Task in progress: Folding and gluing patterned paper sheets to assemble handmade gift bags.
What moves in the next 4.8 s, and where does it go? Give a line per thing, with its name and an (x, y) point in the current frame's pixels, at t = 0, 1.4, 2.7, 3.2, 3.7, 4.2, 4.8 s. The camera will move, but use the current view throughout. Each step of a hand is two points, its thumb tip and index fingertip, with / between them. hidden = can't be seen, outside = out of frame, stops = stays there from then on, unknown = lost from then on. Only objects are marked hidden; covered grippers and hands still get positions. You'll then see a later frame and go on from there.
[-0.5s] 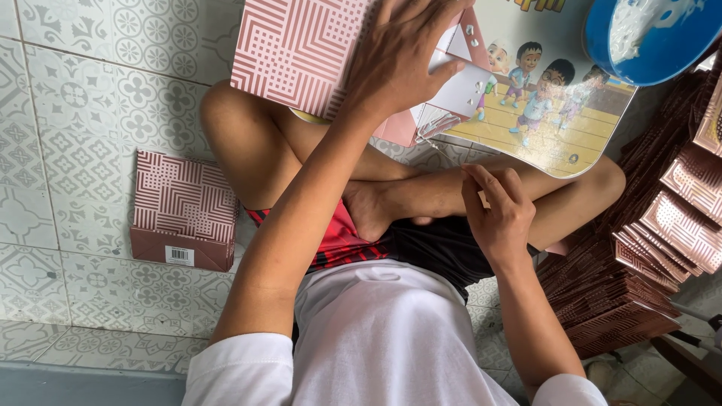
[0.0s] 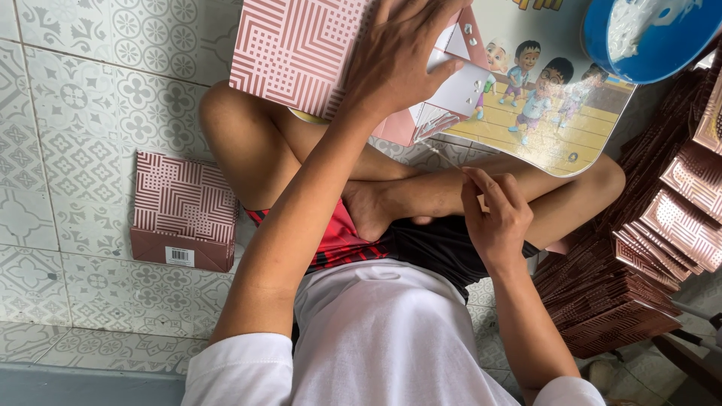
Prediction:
thin wooden glue applicator stick: (447, 159) (470, 140) (463, 145) (461, 156) (438, 166) (448, 157) (470, 143)
left hand: (464, 64)/outside (465, 63)/outside (462, 65)/(468, 7) stops
right hand: (471, 176)/(468, 168) (493, 163)/(489, 154) (485, 162)/(479, 155) (484, 170)/(478, 160) (459, 183)/(460, 178) (471, 174)/(468, 168) (498, 161)/(491, 155)

